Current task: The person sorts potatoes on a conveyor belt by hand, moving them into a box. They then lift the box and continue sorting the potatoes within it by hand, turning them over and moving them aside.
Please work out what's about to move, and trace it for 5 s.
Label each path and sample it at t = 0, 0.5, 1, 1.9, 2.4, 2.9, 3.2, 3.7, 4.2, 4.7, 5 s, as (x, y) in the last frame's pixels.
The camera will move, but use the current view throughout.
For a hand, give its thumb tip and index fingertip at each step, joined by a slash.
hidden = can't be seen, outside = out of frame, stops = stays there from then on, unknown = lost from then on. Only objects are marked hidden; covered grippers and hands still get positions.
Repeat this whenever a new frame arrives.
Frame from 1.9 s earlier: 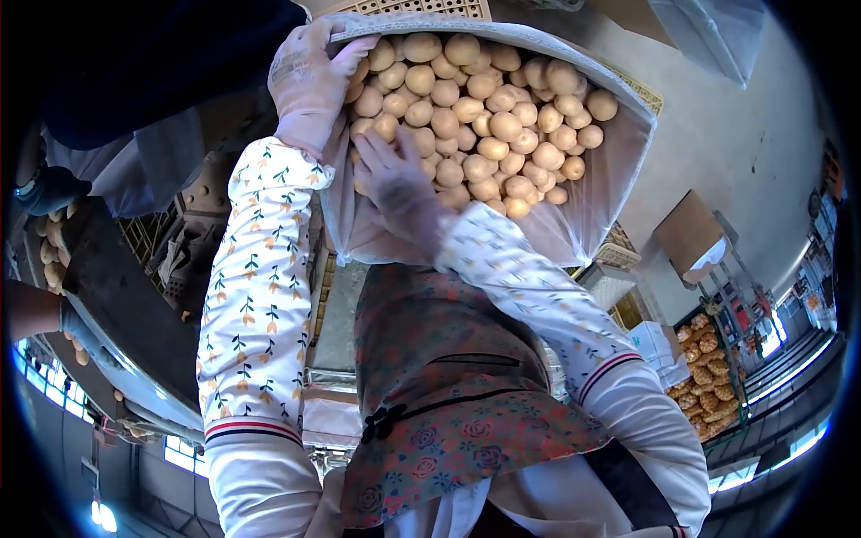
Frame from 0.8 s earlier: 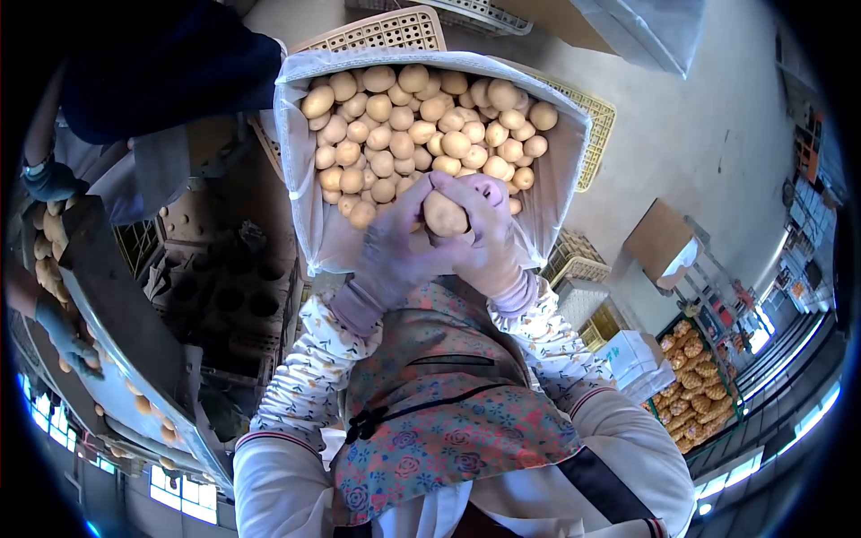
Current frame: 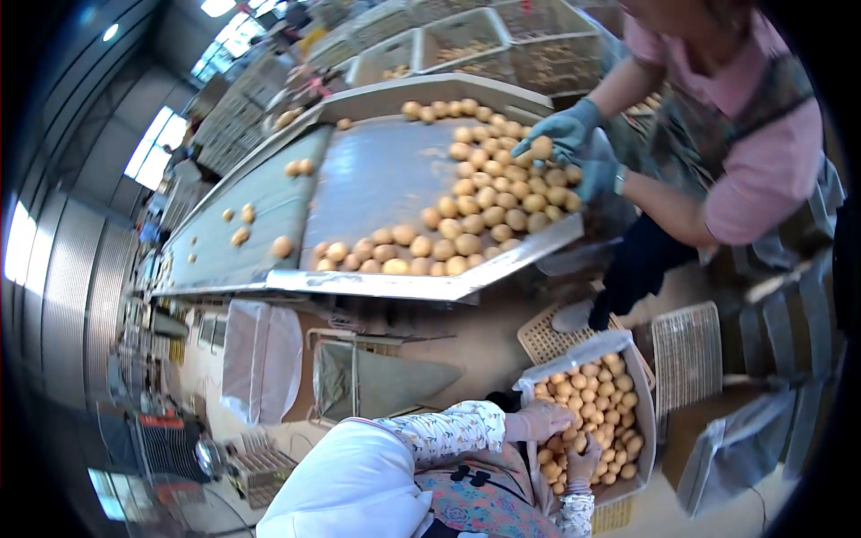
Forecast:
left hand: (567, 424)/(568, 420) (517, 415)/(520, 408) (494, 405)/(496, 399) (516, 410)/(511, 397) (534, 394)/(528, 382) (562, 369)/(548, 362) (560, 365)/(547, 357) (557, 366)/(549, 357) stops
right hand: (569, 449)/(589, 432) (540, 399)/(549, 380) (540, 389)/(548, 374) (572, 409)/(589, 394) (594, 508)/(608, 511) (605, 487)/(620, 489) (604, 355)/(610, 352) (582, 370)/(601, 359) (566, 445)/(587, 434) (578, 384)/(586, 385) (581, 450)/(580, 454)

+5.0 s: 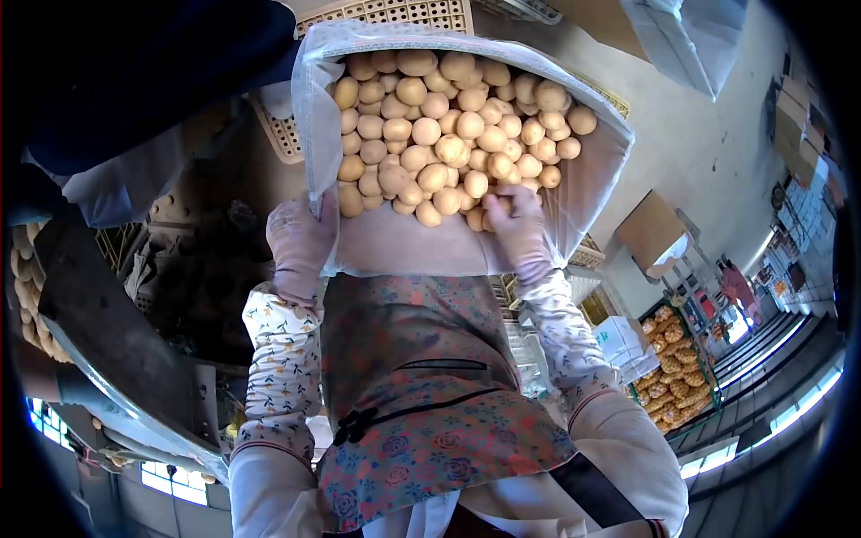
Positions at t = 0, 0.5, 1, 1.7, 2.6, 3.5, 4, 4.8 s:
white-lined cardboard box of potatoes: (455, 148) (467, 152) (467, 152) (467, 152) (475, 153) (469, 130) (457, 149) (456, 150)
round potato with a dark spot: (499, 207) (450, 223) (454, 235) hidden hidden hidden hidden hidden
left hand: (333, 198)/(314, 200) (456, 258)/(452, 199) (445, 219)/(445, 200) (296, 183)/(274, 161) (335, 195)/(326, 188) (330, 210)/(342, 222) (336, 239)/(346, 249) (338, 241)/(345, 250)
right hand: (496, 193)/(502, 193) (462, 236)/(457, 186) (462, 250)/(473, 209) (434, 100)/(459, 70) (454, 249)/(460, 216) (577, 232)/(562, 235) (545, 244)/(533, 246) (544, 242)/(543, 241)

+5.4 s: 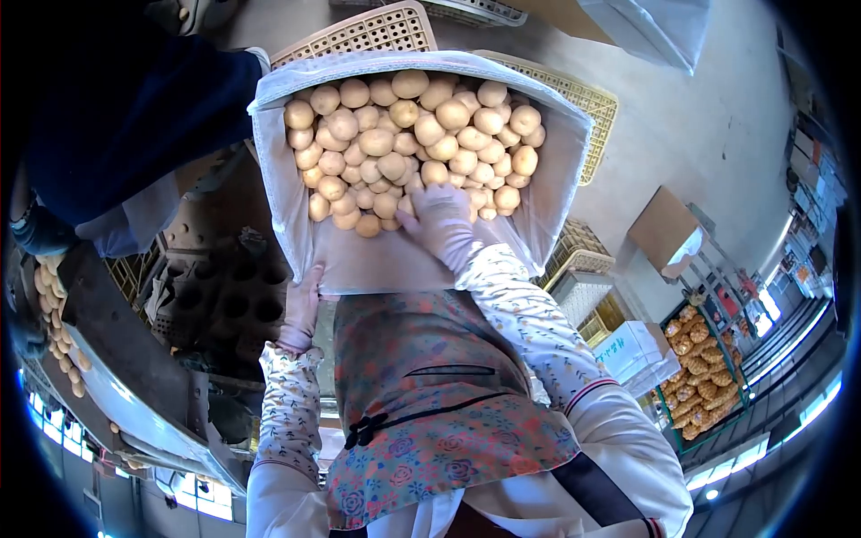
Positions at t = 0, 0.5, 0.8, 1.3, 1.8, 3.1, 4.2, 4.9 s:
left hand: (315, 265)/(321, 265) (280, 217)/(251, 231) (273, 111)/(250, 121) (281, 108)/(261, 124) (283, 108)/(265, 123) (317, 262)/(327, 271) (325, 259)/(335, 270) (326, 259)/(335, 261)
right hand: (403, 217)/(420, 199) (570, 126)/(594, 120) (563, 111)/(576, 123) (565, 112)/(569, 117) (561, 113)/(567, 117) (531, 244)/(524, 251) (408, 151)/(415, 145) (376, 167)/(392, 141)

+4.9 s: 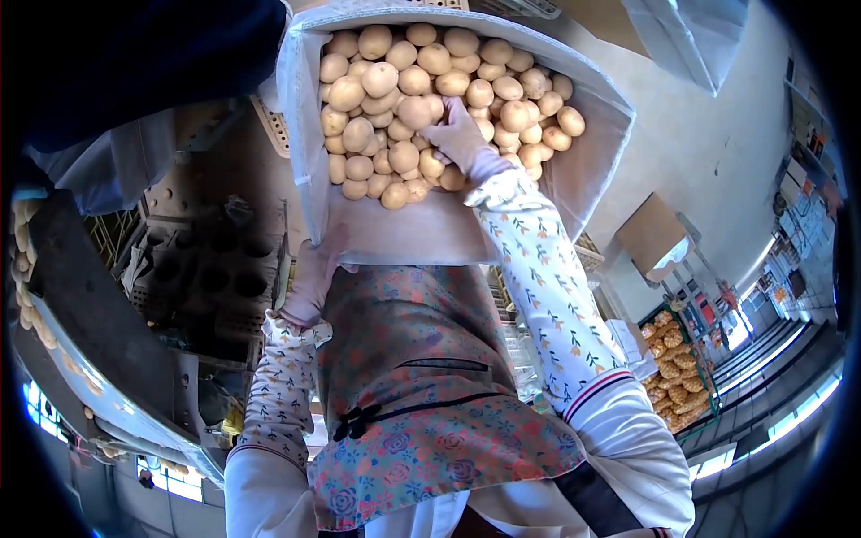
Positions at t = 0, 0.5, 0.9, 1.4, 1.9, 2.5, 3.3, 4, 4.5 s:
oval golden potato: (433, 108) (432, 184) (447, 212) (467, 211) (458, 211) (413, 212) (471, 348) (243, 519) (147, 516)
left hand: (339, 227)/(347, 230) (408, 253)/(386, 227) (459, 237)/(445, 178) (478, 229)/(471, 173) (461, 212)/(469, 181) (401, 212)/(414, 173) (444, 370)/(464, 289) (228, 534)/(226, 517) (145, 522)/(126, 506)
right hand: (410, 132)/(426, 108) (416, 198)/(438, 161) (452, 237)/(457, 188) (475, 244)/(482, 196) (461, 244)/(472, 197) (456, 215)/(469, 169) (482, 378)/(444, 315) (228, 512)/(215, 501) (153, 445)/(143, 446)

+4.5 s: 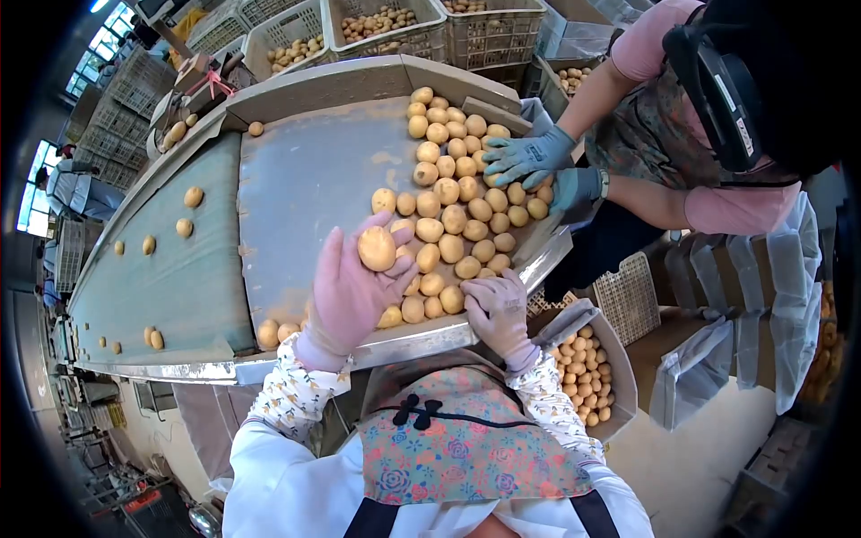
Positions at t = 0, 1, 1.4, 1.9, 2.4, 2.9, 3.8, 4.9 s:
oval golden potato: (377, 249) (426, 245) (433, 236) (401, 166) (374, 186) (365, 204) hidden hidden
left hand: (338, 229)/(387, 215) (418, 264)/(433, 230) (418, 209)/(453, 217) (396, 182)/(420, 145) (381, 176)/(400, 172) (373, 200)/(391, 197) (325, 425)/(326, 418) (561, 351)/(547, 337)
right hand: (469, 298)/(468, 287) (427, 273)/(427, 219) (439, 268)/(447, 226) (470, 247)/(480, 216) (450, 289)/(453, 266) (442, 284)/(447, 258) (436, 298)/(432, 289) (598, 417)/(598, 416)

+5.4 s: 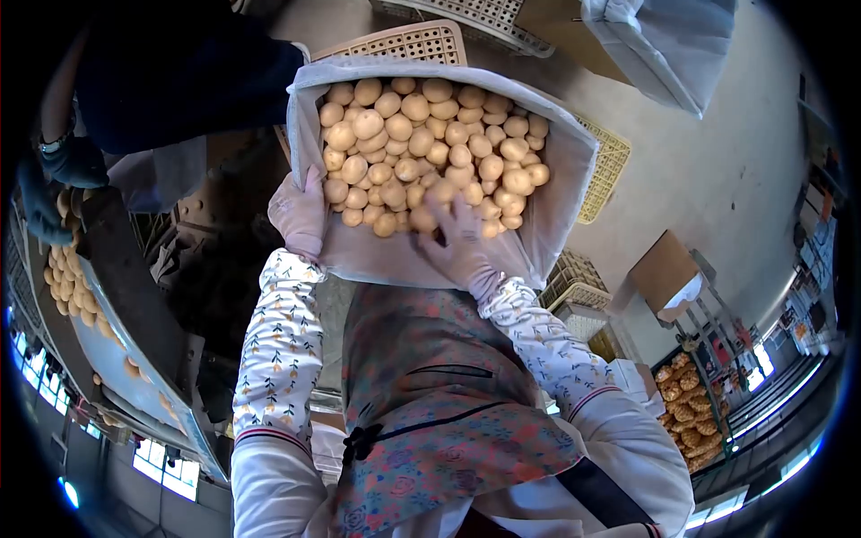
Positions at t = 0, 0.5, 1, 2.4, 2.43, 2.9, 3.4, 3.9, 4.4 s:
white-lined cardboard box of potatoes: (435, 169) (429, 168) (426, 162) (436, 166) (434, 165) (401, 180) stops
left hand: (316, 166)/(306, 177) (314, 166)/(305, 179) (308, 169)/(308, 176) (316, 170)/(308, 177) (315, 171)/(307, 179) (366, 214)/(350, 213) (358, 183)/(350, 177) (336, 182)/(352, 175) (520, 230)/(497, 208)
right hand: (431, 238)/(435, 197) (373, 176)/(360, 142) (432, 201)/(455, 166) (413, 209)/(393, 176) (428, 207)/(407, 175) (345, 150)/(336, 129) (324, 138)/(326, 125) (337, 185)/(347, 163) (520, 191)/(490, 167)

